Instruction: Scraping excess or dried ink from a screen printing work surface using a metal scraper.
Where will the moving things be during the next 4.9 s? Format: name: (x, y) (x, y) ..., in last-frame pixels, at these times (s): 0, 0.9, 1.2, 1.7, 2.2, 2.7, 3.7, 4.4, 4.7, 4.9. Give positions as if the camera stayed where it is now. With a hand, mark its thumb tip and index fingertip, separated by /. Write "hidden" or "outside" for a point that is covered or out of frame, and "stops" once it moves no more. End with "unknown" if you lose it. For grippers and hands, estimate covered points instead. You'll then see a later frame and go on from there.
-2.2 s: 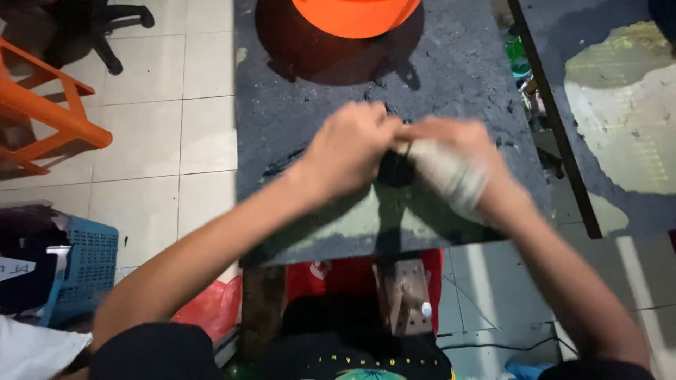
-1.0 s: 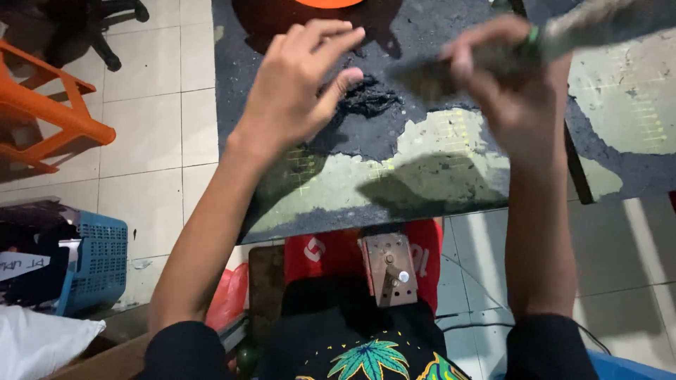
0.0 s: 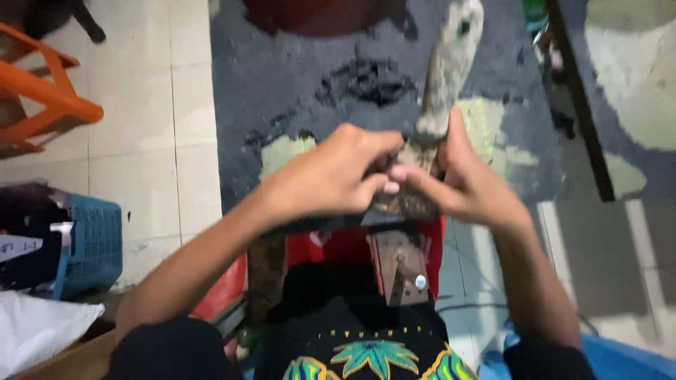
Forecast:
metal scraper with white handle: (433, 121) (457, 114) (572, 113) (529, 118) (562, 119) (550, 130) (562, 134) (532, 137) (547, 146) (548, 143)
left hand: (387, 181)/(380, 174) (416, 177)/(408, 177) (489, 149)/(490, 146) (429, 156)/(429, 155) (473, 138)/(476, 140) (444, 146)/(454, 139) (455, 152)/(460, 143) (439, 153)/(437, 149) (450, 151)/(451, 145) (445, 151)/(457, 145)
right hand: (396, 178)/(411, 142) (420, 168)/(429, 124) (502, 143)/(544, 106) (456, 151)/(511, 106) (488, 136)/(547, 102) (482, 145)/(516, 145) (494, 141)/(557, 120) (466, 149)/(513, 136) (487, 146)/(526, 152) (486, 146)/(524, 159)

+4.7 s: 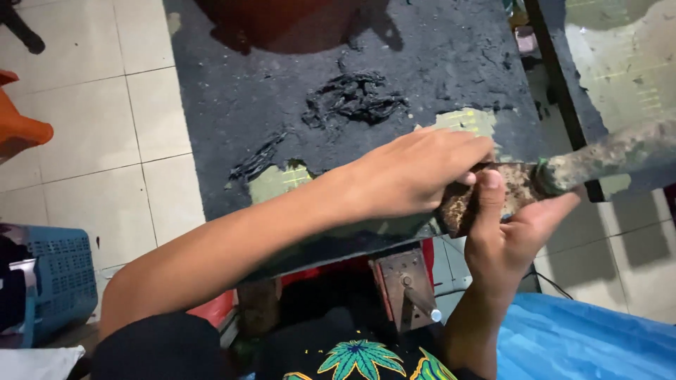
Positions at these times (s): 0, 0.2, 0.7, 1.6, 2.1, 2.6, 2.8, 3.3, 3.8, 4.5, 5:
metal scraper with white handle: (562, 172) (560, 167) (557, 167) (568, 168) (570, 175) (562, 168) (558, 162) (543, 173) (556, 171) (523, 193) (518, 196)
left hand: (457, 176)/(461, 173) (452, 174)/(465, 170) (442, 182)/(463, 176) (492, 181)/(493, 171) (495, 178)/(502, 175) (495, 182)/(487, 186) (487, 178)/(476, 175) (458, 182)/(439, 179) (464, 180)/(449, 178) (440, 191)/(409, 192) (416, 195)/(397, 191)
right hand: (498, 173)/(537, 176) (496, 170)/(534, 181) (502, 169)/(580, 184) (506, 172)/(585, 139) (526, 169)/(592, 124) (465, 188)/(516, 165) (455, 190)/(521, 181) (433, 197)/(489, 187) (440, 190)/(490, 191) (417, 208)/(459, 197) (401, 198)/(454, 205)

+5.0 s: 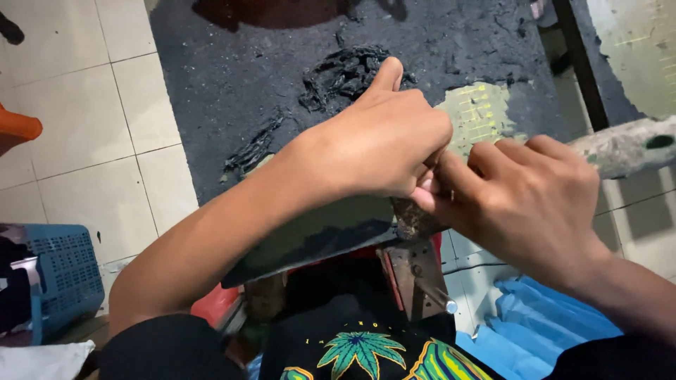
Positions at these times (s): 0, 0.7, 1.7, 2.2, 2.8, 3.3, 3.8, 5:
metal scraper with white handle: (533, 171) (551, 172) (521, 171) (497, 197) (578, 206) (556, 231) (527, 204) (516, 150)
left hand: (420, 175)/(401, 171) (444, 164)/(422, 173) (440, 163)/(400, 157) (442, 197)/(433, 180) (389, 249)/(375, 238) (384, 233)/(378, 236) (391, 223)/(367, 238) (347, 276)/(333, 225)
right hand: (406, 179)/(463, 183) (427, 180)/(482, 185) (459, 188)/(516, 136) (406, 231)/(449, 157) (548, 201)/(574, 171) (509, 217)/(527, 180) (448, 234)/(464, 184) (405, 201)/(425, 148)

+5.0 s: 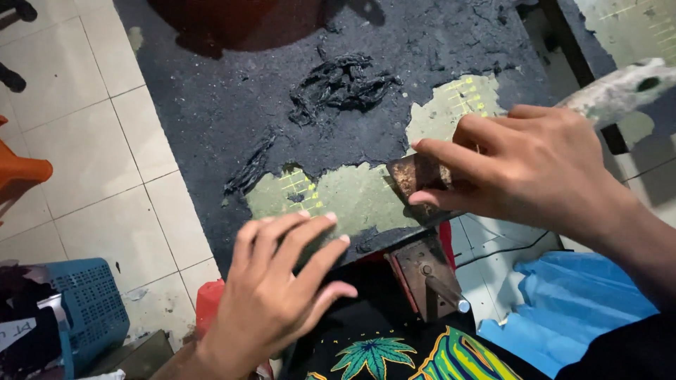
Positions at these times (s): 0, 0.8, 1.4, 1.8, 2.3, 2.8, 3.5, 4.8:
metal scraper with white handle: (518, 142) (458, 166) (519, 151) (540, 158) (523, 162) (538, 156) (523, 164) (478, 168)
left hand: (362, 287)/(342, 238) (355, 271)/(317, 241) (358, 258)/(376, 211) (345, 245)/(380, 224) (357, 258)/(361, 226) (360, 262)/(339, 230) (359, 263)/(342, 230) (356, 258)/(336, 227)
right hand: (411, 206)/(425, 150) (369, 229)/(377, 182) (420, 206)/(428, 156) (408, 198)/(444, 167) (400, 201)/(419, 167) (429, 193)/(442, 150) (400, 192)/(426, 158) (361, 202)/(381, 172)

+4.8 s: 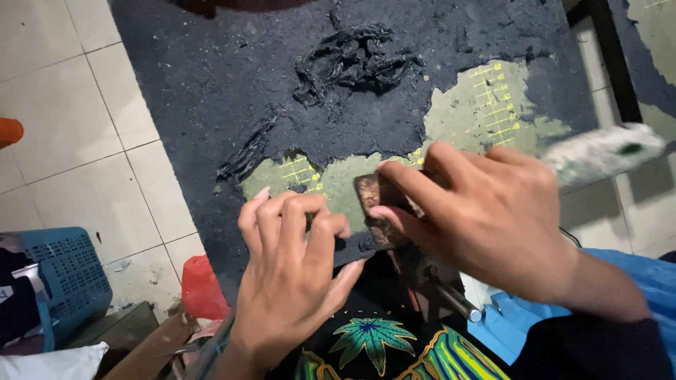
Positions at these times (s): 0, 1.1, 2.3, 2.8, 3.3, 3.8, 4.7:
metal scraper with white handle: (502, 182) (593, 129) (550, 227) (514, 240) (524, 260) (477, 265) (488, 128)
left hand: (356, 263)/(338, 233) (376, 250)/(362, 250) (374, 85)/(372, 68) (372, 121)/(361, 87) (456, 225)/(461, 187) (393, 216)/(424, 198) (390, 127)/(417, 122)
right hand: (368, 208)/(392, 175) (520, 113)/(549, 74) (525, 250)/(495, 188) (488, 239)/(484, 223) (498, 244)/(516, 282) (468, 201)/(453, 190) (449, 111)/(438, 108)

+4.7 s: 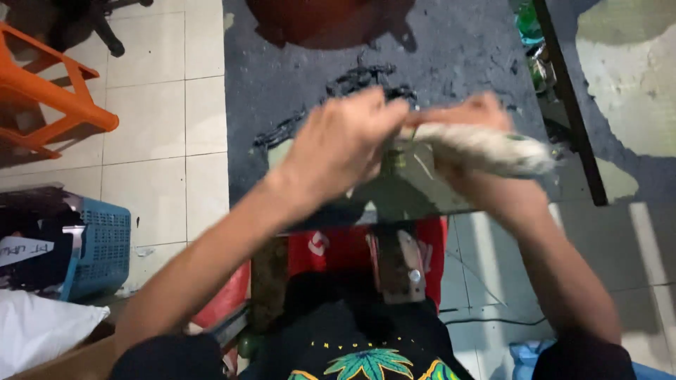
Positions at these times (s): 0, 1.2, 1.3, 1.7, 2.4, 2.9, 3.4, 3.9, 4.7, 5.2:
metal scraper with white handle: (449, 139) (462, 197) (449, 207) (442, 172) (456, 181) (483, 110) (463, 171) (528, 111) (536, 80) (455, 221)
left hand: (375, 123)/(391, 119) (392, 148)/(415, 146) (392, 157)/(406, 158) (401, 123)/(398, 125) (402, 132)/(417, 133) (417, 106)/(426, 101) (425, 120)/(427, 127) (447, 88)/(458, 91) (463, 68)/(450, 67) (396, 143)/(396, 140)
right hand: (426, 127)/(419, 125) (425, 179)/(424, 149) (419, 177)/(414, 154) (411, 136)/(410, 121) (441, 134)/(434, 130) (456, 110)/(447, 98) (445, 123)/(441, 122) (514, 109)/(479, 94) (494, 83)/(478, 71) (411, 164)/(408, 136)

